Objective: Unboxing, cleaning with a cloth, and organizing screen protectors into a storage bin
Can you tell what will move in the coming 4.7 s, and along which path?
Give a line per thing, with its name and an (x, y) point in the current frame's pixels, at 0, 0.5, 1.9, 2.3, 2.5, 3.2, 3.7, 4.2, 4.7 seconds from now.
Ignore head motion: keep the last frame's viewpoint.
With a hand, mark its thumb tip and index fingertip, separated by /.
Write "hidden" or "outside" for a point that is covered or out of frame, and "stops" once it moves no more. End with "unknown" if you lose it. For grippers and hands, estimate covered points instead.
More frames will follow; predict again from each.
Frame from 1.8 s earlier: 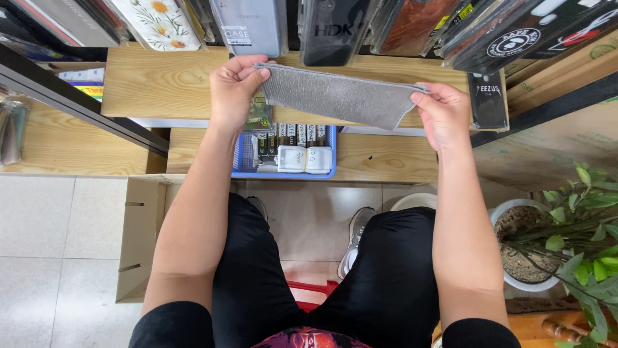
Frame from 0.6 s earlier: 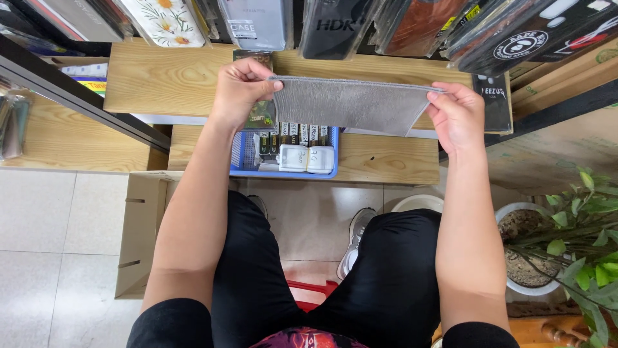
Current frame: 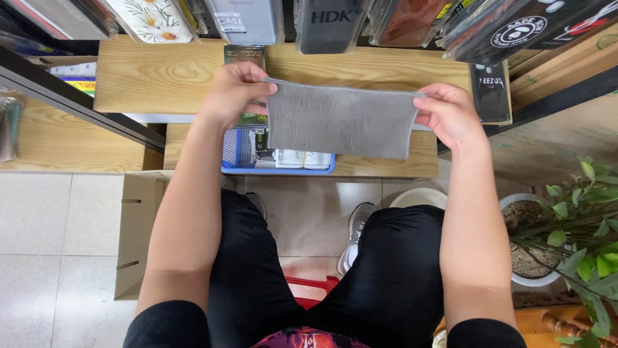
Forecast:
gray cleaning cloth: (341, 119) (346, 95) (343, 91) (348, 92) (346, 91) (351, 99) (347, 87) (340, 84) (357, 85)
left hand: (276, 88)/(267, 84) (284, 71)/(283, 69) (332, 101)/(325, 69) (326, 97)/(309, 60) (314, 127)/(314, 87) (292, 84)/(291, 81) (292, 64)/(287, 56) (333, 90)/(317, 61) (323, 102)/(319, 71)
right hand: (415, 100)/(420, 92) (402, 70)/(403, 63) (329, 94)/(331, 72) (379, 93)/(389, 70) (375, 121)/(384, 85) (415, 83)/(419, 81) (406, 63)/(413, 53) (339, 82)/(346, 61) (389, 86)/(403, 59)

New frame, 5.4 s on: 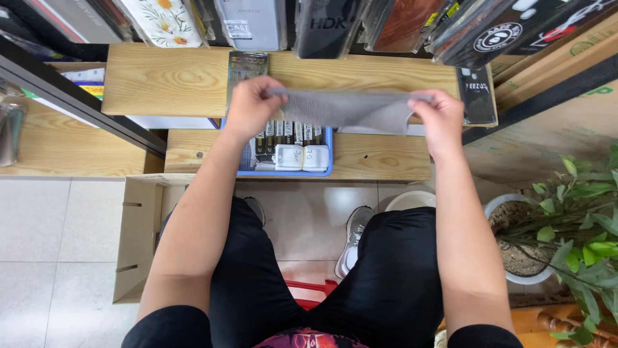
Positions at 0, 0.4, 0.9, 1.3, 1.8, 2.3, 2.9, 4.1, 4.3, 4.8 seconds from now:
gray cleaning cloth: (348, 107) (335, 94) (336, 90) (339, 96) (332, 126) (329, 120) (327, 107) (310, 112) (309, 111) (319, 117)
left hand: (282, 99)/(286, 98) (261, 67)/(252, 82) (255, 61)/(251, 79) (264, 68)/(263, 81) (332, 115)/(328, 110) (335, 123)/(329, 111) (332, 122)/(324, 108) (292, 92)/(295, 94) (289, 87)/(290, 92) (293, 92)/(295, 95)
right hand: (411, 104)/(412, 96) (409, 80)/(415, 104) (416, 84)/(421, 93) (416, 83)/(423, 97) (341, 117)/(344, 114) (340, 121)/(338, 119) (331, 128)/(330, 113) (338, 130)/(341, 122) (341, 127)/(339, 117) (358, 116)/(363, 108)

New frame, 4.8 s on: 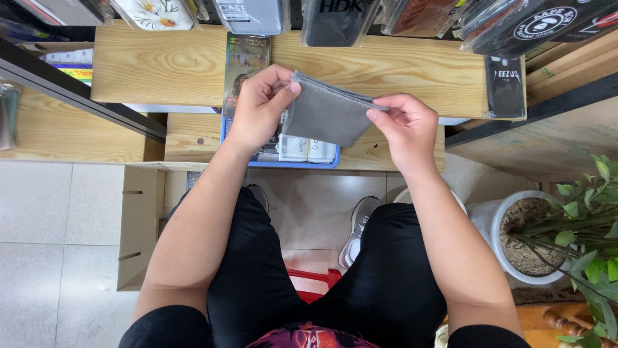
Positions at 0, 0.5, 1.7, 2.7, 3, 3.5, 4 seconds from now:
gray cleaning cloth: (326, 113) (348, 126) (326, 108) (337, 82) (336, 78) (336, 82) (337, 85)
left hand: (298, 84)/(300, 88) (318, 125)/(320, 115) (304, 81)/(307, 84) (329, 84)/(330, 56) (339, 83)/(330, 54) (314, 55)/(307, 37) (292, 68)/(292, 46)
right hand: (371, 112)/(377, 103) (371, 110)/(380, 91) (349, 106)/(356, 85) (343, 85)/(346, 63) (334, 76)/(339, 53) (314, 95)/(326, 59) (308, 117)/(306, 86)

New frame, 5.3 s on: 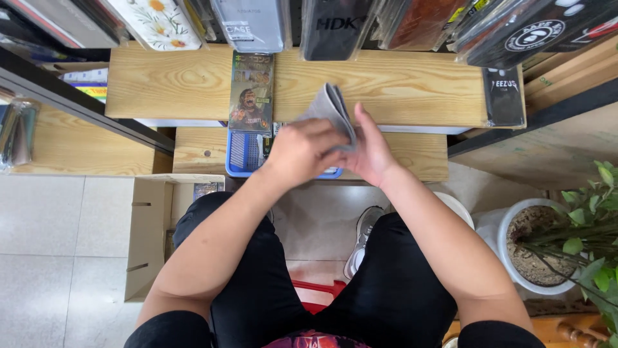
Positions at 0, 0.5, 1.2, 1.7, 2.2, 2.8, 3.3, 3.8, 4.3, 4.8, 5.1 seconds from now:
gray cleaning cloth: (330, 114) (355, 127) (352, 136) (339, 150) (314, 154) (316, 159) (366, 105) (314, 169) (350, 133) (333, 155) (359, 122)
holographic screen protector box: (252, 92) (252, 92) (267, 95) (306, 115) (307, 118) (309, 124) (342, 173) (302, 124) (332, 165) (330, 150) (339, 182)
left hand: (344, 151)/(344, 146) (347, 153)/(347, 144) (267, 110)/(244, 96) (314, 137)/(302, 117) (267, 111)/(314, 107) (280, 121)/(318, 112) (335, 156)/(347, 133) (281, 116)/(322, 123) (324, 151)/(342, 133) (302, 136)/(331, 148) (334, 167)/(353, 150)
right hand: (356, 107)/(325, 136) (372, 102)/(343, 110) (367, 106)/(359, 113) (341, 123)/(340, 130) (288, 210)/(283, 164) (291, 220)/(283, 173) (380, 130)/(371, 82) (287, 218)/(277, 171) (324, 186)/(330, 130) (301, 205)/(294, 159) (359, 153)/(367, 92)

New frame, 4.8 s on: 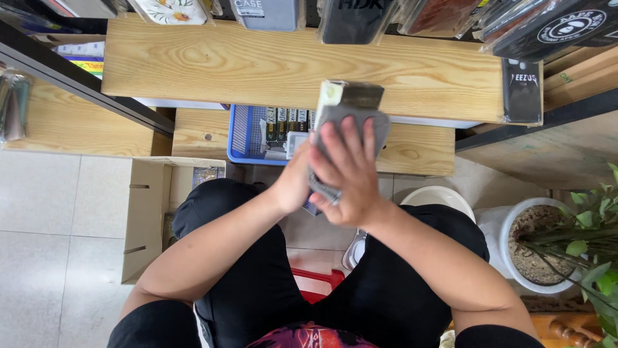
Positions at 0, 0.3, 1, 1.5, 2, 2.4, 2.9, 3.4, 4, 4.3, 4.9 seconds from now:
gray cleaning cloth: (348, 147) (381, 113) (399, 130) (399, 130) (396, 138) (364, 148) (373, 113) (322, 159) (393, 108) (335, 174) (388, 108)
holographic screen protector box: (343, 140) (351, 175) (358, 159) (359, 156) (356, 161) (300, 110) (334, 143) (278, 101) (345, 151) (273, 94) (353, 158)
left hand: (314, 125)/(344, 138) (347, 160)/(367, 142) (354, 184)/(364, 126) (348, 180)/(364, 123) (345, 185)/(362, 131) (287, 118)/(288, 85) (324, 137)/(325, 111) (250, 86)/(283, 78) (312, 129)/(339, 117) (236, 80)/(277, 80) (324, 145)/(339, 125)
right hand: (311, 198)/(306, 150) (378, 146)/(392, 79) (433, 174)/(383, 115) (430, 155)/(384, 111) (423, 161)/(385, 115) (382, 147)/(354, 115) (370, 153)/(379, 90) (318, 200)/(320, 143) (420, 130)/(404, 73) (348, 195)/(334, 137) (402, 139)/(402, 71)

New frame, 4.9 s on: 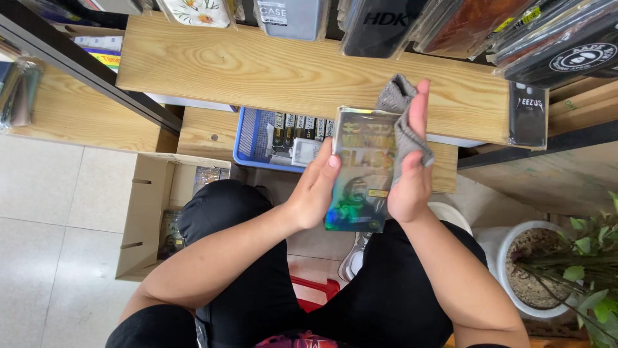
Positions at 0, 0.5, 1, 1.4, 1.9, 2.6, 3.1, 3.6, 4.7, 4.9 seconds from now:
gray cleaning cloth: (404, 124) (360, 155) (377, 117) (370, 163) (359, 124) (345, 132) (323, 184) (362, 139) (362, 141) (347, 153)
holographic screen protector box: (363, 170) (328, 126) (352, 173) (328, 140) (338, 161) (328, 149) (301, 112) (339, 162) (338, 174) (338, 152)
left hand: (336, 155)/(350, 136) (302, 116)/(339, 108) (347, 154)/(365, 133) (319, 120)/(312, 87) (333, 140)/(322, 94) (329, 134)/(312, 85) (289, 98)/(263, 62) (338, 140)/(324, 95) (336, 132)/(365, 135) (317, 122)/(353, 130)
right hand: (416, 154)/(419, 89) (347, 211)/(333, 159) (383, 152)/(390, 92) (393, 193)/(364, 142) (355, 169)/(358, 114) (345, 181)/(347, 121) (333, 232)/(321, 172) (362, 170)/(365, 116) (327, 183)/(344, 123) (314, 206)/(314, 154)

